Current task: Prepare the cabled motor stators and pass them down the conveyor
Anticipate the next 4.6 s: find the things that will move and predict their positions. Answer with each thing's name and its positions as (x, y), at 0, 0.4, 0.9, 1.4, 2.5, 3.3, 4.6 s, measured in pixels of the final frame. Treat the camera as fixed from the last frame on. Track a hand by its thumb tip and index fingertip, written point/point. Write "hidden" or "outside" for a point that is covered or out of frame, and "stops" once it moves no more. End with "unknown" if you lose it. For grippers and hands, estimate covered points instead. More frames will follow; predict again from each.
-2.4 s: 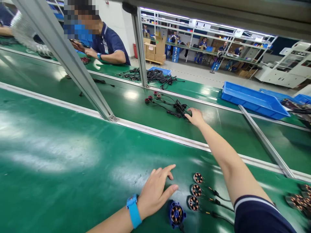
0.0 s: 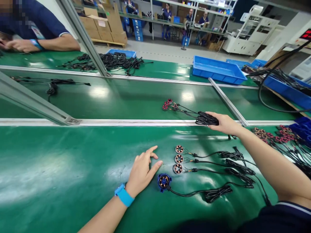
bunch of four cabled stators: (197, 116) (201, 124) (208, 125) (208, 125) (190, 130) (192, 132) (191, 133)
left hand: (159, 160)/(157, 148) (159, 160)/(157, 148) (160, 160)/(157, 148) (160, 161)/(157, 149) (158, 143)/(157, 137) (163, 152)/(155, 147) (156, 138)/(153, 139)
right hand: (209, 125)/(206, 113) (191, 122)/(196, 103) (172, 112)/(174, 108) (169, 112)/(172, 109) (208, 137)/(206, 130) (209, 133)/(209, 130) (206, 130)/(204, 126)

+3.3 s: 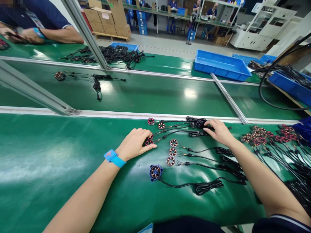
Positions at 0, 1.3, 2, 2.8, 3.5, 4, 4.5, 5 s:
bunch of four cabled stators: (187, 127) (186, 128) (180, 130) stops
pair of cabled stators: (95, 79) (95, 79) (95, 79) (116, 79) (122, 84) (132, 86) (179, 105) (189, 116)
left hand: (156, 145)/(149, 140) (151, 131)/(148, 132) (131, 132)/(130, 127) (129, 141)/(130, 131) stops
right hand: (205, 129)/(205, 126) (202, 126)/(200, 122) (187, 117)/(187, 118) (146, 86)/(148, 83) (134, 93)/(136, 88) (150, 94)/(148, 88) (195, 114)/(196, 108) (197, 116)/(198, 117)

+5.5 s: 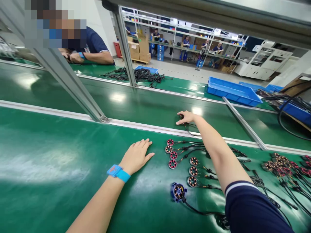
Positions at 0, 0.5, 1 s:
pair of cabled stators: (194, 134) (191, 134) (209, 140)
right hand: (176, 124)/(177, 115) (172, 134)/(170, 128) (172, 142)/(168, 129)

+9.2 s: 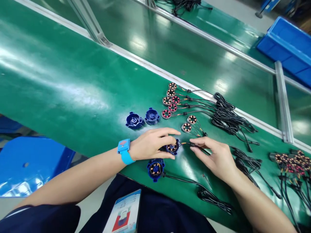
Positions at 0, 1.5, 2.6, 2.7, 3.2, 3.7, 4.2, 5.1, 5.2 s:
blue plastic housing: (173, 148) (171, 147) (172, 143) (174, 143) (179, 137) (178, 135) (180, 137) (174, 143) (170, 152)
left hand: (176, 159)/(174, 147) (176, 148)/(169, 145) (174, 150)/(173, 134) (174, 151)/(174, 140) (173, 143)/(180, 142) (172, 138)/(182, 139) (173, 141)/(183, 141) (171, 146)/(173, 140) (155, 126)/(153, 118)
right hand: (194, 149)/(190, 143) (181, 158)/(174, 150) (178, 149)/(174, 141) (177, 148)/(175, 140) (176, 145)/(177, 138) (178, 146)/(178, 134) (180, 147)/(180, 138) (176, 152)/(179, 140) (171, 163)/(175, 148)

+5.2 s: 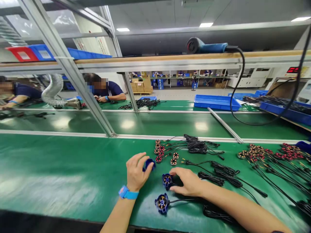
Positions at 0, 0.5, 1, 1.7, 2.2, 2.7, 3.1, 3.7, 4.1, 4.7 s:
copper stator with black cable: (167, 180) (167, 190) stops
copper stator with black cable: (173, 162) (172, 164) (169, 170) (167, 173) (168, 173) (169, 173) (177, 169) (175, 174) (175, 175) (175, 170)
blue plastic housing: (167, 181) (167, 192) stops
blue plastic housing: (140, 173) (146, 172) (154, 173) (165, 174) (167, 174) (169, 174) (177, 170) (175, 175) (175, 175) (175, 171)
left hand: (151, 163)/(149, 159) (154, 170)/(151, 164) (161, 180)/(157, 165) (172, 184)/(166, 167) (173, 184)/(166, 169) (174, 183)/(167, 168) (181, 179)/(175, 166) (179, 182)/(176, 173) (180, 181)/(178, 172) (180, 177)/(175, 169)
right hand: (171, 191)/(169, 176) (174, 168)/(173, 165) (170, 176)/(166, 173) (171, 177)/(168, 177) (174, 177)/(169, 176) (174, 176)/(171, 176) (179, 177)/(177, 163) (187, 167)/(183, 163) (184, 168)/(181, 165) (180, 171)/(178, 170)

